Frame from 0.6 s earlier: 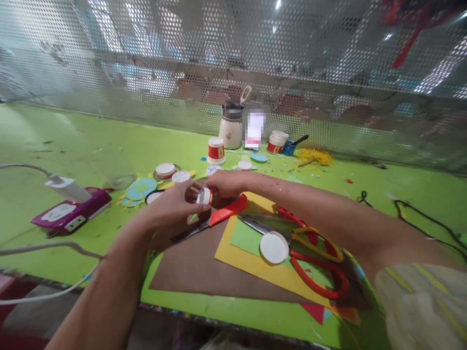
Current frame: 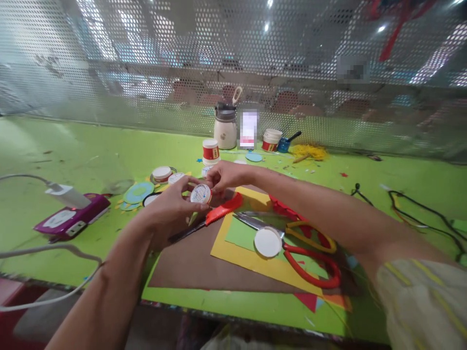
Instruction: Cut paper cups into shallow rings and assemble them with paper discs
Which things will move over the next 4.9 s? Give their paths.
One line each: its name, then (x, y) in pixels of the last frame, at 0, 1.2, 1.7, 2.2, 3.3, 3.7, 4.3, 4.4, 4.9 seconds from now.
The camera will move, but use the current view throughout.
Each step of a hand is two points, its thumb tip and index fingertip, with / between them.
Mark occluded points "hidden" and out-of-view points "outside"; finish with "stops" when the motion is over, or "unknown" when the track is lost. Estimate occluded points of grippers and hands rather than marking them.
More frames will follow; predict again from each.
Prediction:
paper cup ring with clock-face disc and green strip: (201, 195) (263, 212) (265, 217) (267, 215) (272, 217) (270, 217) (273, 221) (273, 220) (267, 219)
left hand: (211, 205)/(205, 188) (266, 206)/(264, 193) (264, 210)/(265, 199) (276, 210)/(272, 204) (279, 219)/(269, 213) (275, 218)/(270, 210) (276, 220)/(272, 215) (274, 219)/(271, 215) (272, 218)/(272, 213)
right hand: (204, 192)/(203, 192) (273, 209)/(270, 201) (272, 214)/(272, 205) (273, 213)/(272, 204) (282, 197)/(283, 199) (287, 189)/(280, 200) (283, 202)/(282, 206) (287, 199)/(282, 207) (289, 206)/(277, 192)

